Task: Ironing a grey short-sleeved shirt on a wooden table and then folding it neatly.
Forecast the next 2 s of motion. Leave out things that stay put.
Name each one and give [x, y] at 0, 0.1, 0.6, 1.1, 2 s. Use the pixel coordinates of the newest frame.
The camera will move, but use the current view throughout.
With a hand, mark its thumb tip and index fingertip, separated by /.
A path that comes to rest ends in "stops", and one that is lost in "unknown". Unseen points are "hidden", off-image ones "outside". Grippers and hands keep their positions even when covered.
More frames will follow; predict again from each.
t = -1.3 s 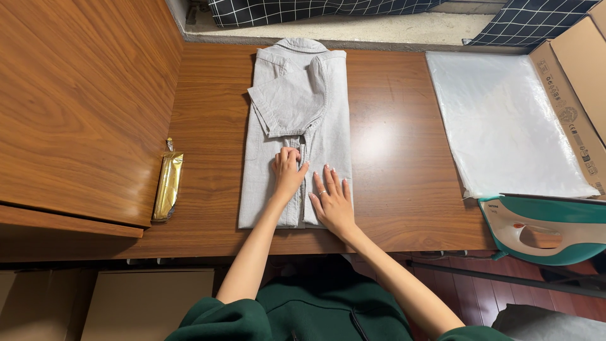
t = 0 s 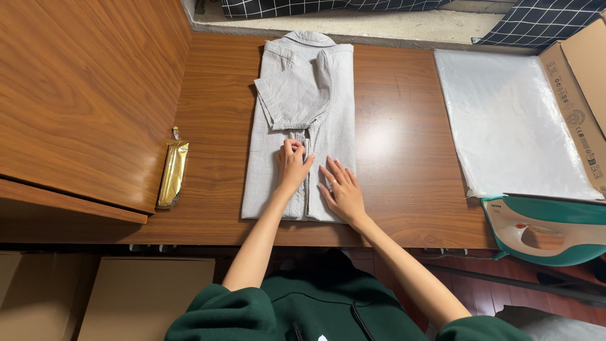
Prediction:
grey short-sleeved shirt: [303, 128] [301, 128] [301, 127] [307, 141] [309, 139]
left hand: [313, 157]/[303, 159] [311, 158]/[301, 156] [309, 159]/[312, 151] [314, 173]/[315, 169] [279, 121]/[263, 124]
right hand: [319, 186]/[319, 166] [313, 191]/[315, 168] [319, 179]/[317, 158] [335, 183]/[337, 162] [328, 132]/[338, 116]

